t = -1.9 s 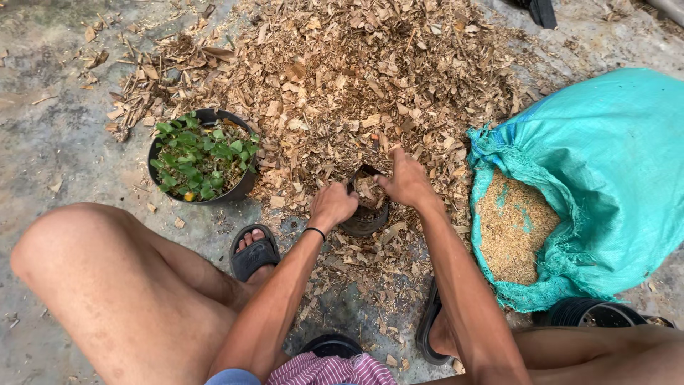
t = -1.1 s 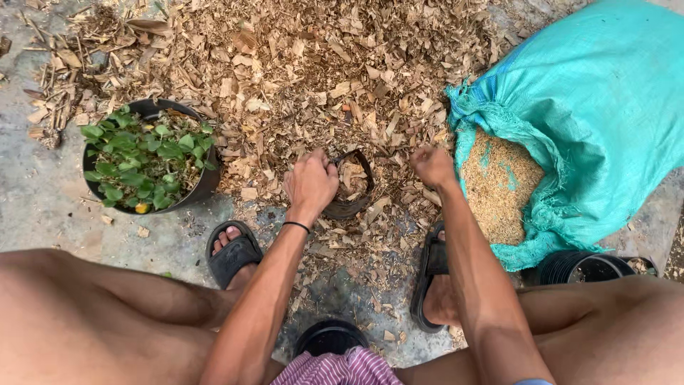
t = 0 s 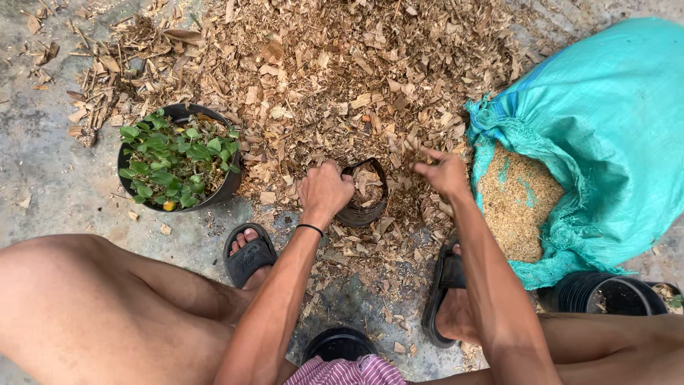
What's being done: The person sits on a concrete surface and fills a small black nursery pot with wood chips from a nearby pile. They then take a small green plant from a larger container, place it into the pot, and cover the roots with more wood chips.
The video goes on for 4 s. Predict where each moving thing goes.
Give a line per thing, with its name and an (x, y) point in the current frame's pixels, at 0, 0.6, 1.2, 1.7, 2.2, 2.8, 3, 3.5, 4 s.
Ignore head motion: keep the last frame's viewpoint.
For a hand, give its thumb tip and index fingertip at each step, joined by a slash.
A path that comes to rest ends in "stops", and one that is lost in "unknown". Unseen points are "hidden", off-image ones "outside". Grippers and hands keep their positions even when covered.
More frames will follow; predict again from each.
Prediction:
small black nursery pot: (362, 194) (364, 193) (367, 190) (364, 191) (364, 188) (379, 185) (369, 192) (364, 197) (370, 194)
left hand: (345, 178)/(338, 180) (349, 178)/(348, 177) (360, 169)/(354, 177) (350, 188)/(344, 188) (355, 171)/(344, 180) (364, 174)/(354, 172) (359, 172)/(358, 170) (351, 184)/(345, 192) (358, 182)/(347, 186)
right hand: (415, 170)/(419, 162) (377, 190)/(373, 163) (389, 187)/(372, 184) (366, 183)/(363, 190) (383, 159)/(376, 155) (406, 159)/(404, 157) (384, 168)/(378, 177) (371, 183)/(363, 188) (421, 160)/(418, 150)

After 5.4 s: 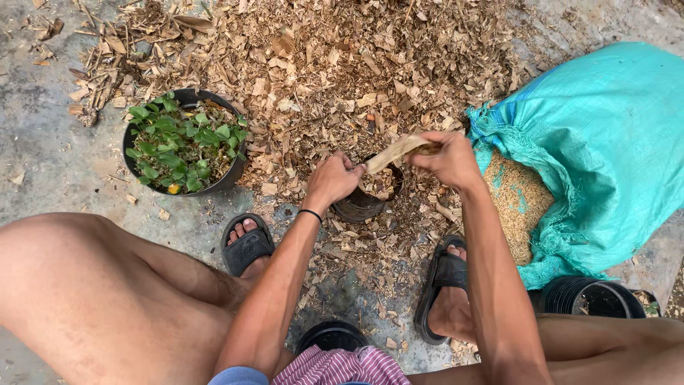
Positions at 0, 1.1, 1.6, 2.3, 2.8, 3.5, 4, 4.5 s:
long pale wood strip: (397, 151) (395, 150) (383, 149) (412, 143) (418, 94) stops
left hand: (359, 175)/(349, 171) (360, 178)/(351, 179) (359, 178)/(353, 181) (359, 180)/(353, 186) (348, 180)/(341, 188) (358, 181)/(348, 191) (355, 182)/(347, 187) (354, 177)/(350, 179)
right hand: (409, 158)/(406, 141) (373, 197)/(378, 185) (380, 193)/(382, 186) (431, 139)/(428, 140) (382, 175)/(388, 181) (384, 175)/(379, 179) (376, 177)/(367, 183) (370, 179)/(362, 182)

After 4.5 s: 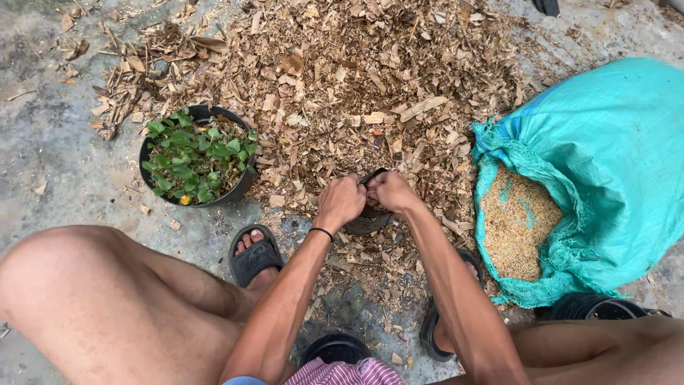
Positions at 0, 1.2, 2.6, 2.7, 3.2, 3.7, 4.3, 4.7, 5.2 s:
small black nursery pot: (369, 205) (381, 199) (376, 207) (378, 208) (384, 221) (375, 223) (381, 209) (372, 206) (374, 207)
handful of wood chips: hidden hidden hidden hidden hidden (356, 120) (406, 139) (386, 194) (384, 205)
left hand: (360, 188)/(357, 190) (393, 207)/(387, 174) (348, 193)/(346, 194) (359, 194)/(351, 198) (369, 225)/(356, 208) (372, 228)/(363, 211) (375, 206)/(360, 198) (368, 199)/(356, 191) (368, 199)/(358, 193)
right hand: (376, 190)/(368, 193) (402, 175)/(403, 175) (432, 177)/(420, 169) (417, 182)/(407, 174) (385, 138)/(373, 134) (344, 138)/(346, 126) (404, 147)/(399, 132) (393, 197)/(381, 175) (398, 190)/(377, 189)

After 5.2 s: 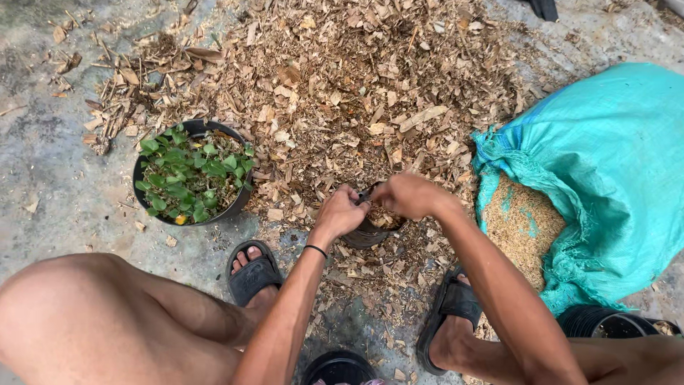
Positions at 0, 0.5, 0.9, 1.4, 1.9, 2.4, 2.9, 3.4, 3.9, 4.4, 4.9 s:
small black nursery pot: (373, 216) (387, 223) (381, 222) (371, 217) (372, 212) (365, 214) (366, 213) (366, 210) (363, 211) (370, 210) (370, 213)
left hand: (367, 208)/(356, 202) (382, 229)/(358, 204) (376, 229)/(353, 208) (360, 196)/(339, 182) (377, 209)/(359, 195) (360, 193)/(350, 185) (363, 187)/(354, 175) (370, 189)/(351, 175) (367, 198)/(352, 178) (376, 200)/(360, 180) (378, 197)/(363, 185)
right hand: (396, 199)/(375, 198) (358, 171)/(357, 136) (380, 158)/(379, 153) (396, 193)/(389, 188) (393, 204)/(386, 201) (376, 207)/(374, 197) (412, 193)/(414, 179) (400, 193)/(388, 178) (392, 223)/(380, 197) (424, 185)/(418, 181) (386, 198)/(393, 188)

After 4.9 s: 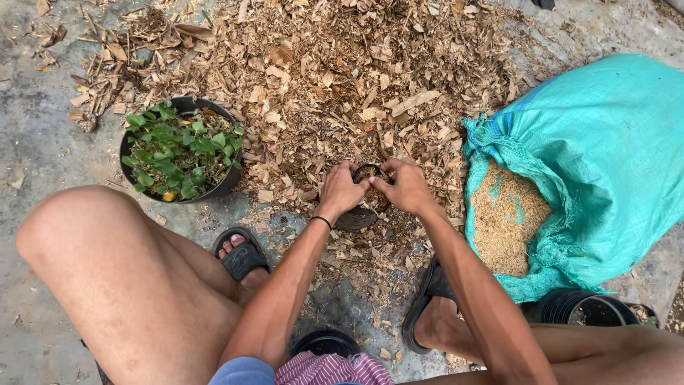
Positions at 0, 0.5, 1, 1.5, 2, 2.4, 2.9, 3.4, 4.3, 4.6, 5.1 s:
left hand: (370, 183)/(355, 171) (366, 179)/(349, 170) (369, 200)/(345, 170) (365, 187)/(342, 171) (359, 182)/(348, 165) (358, 184)/(348, 165) (379, 199)/(381, 188) (381, 202)/(381, 199) (383, 195)/(379, 191) (348, 171)/(344, 170) (359, 189)/(340, 181)
right hand: (377, 183)/(385, 174) (374, 178)/(385, 170) (378, 174)/(386, 162) (385, 182)/(393, 172) (402, 191)/(402, 189) (400, 186)/(398, 188) (395, 184)/(394, 184) (405, 180)/(400, 182) (419, 155)/(428, 138) (392, 179)/(397, 172) (376, 213)/(390, 205)

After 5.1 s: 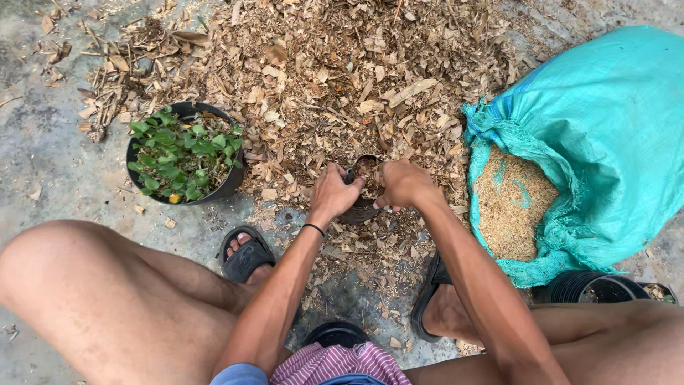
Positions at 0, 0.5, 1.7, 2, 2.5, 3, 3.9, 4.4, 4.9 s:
small black nursery pot: (361, 191) (362, 189) (347, 195) (346, 195) (314, 195) stops
small green seedling: hidden hidden hidden hidden hidden (243, 148) (257, 142) (260, 143) (240, 131)
left hand: (360, 183)/(341, 176) (358, 180)/(344, 183) (344, 176)/(340, 178) (329, 173)/(315, 184) (138, 57)/(133, 55) (158, 31)/outside (172, 56)/(152, 32) (180, 54)/(163, 31) (176, 54)/(152, 22)
right hand: (378, 205)/(391, 197) (420, 140)/(425, 139) (354, 174)/(352, 186) (364, 167)/(361, 178) (333, 180)/(321, 176) (247, 177)/(253, 166) (247, 162)/(252, 161) (254, 160)/(258, 151) (244, 142)/(241, 134)

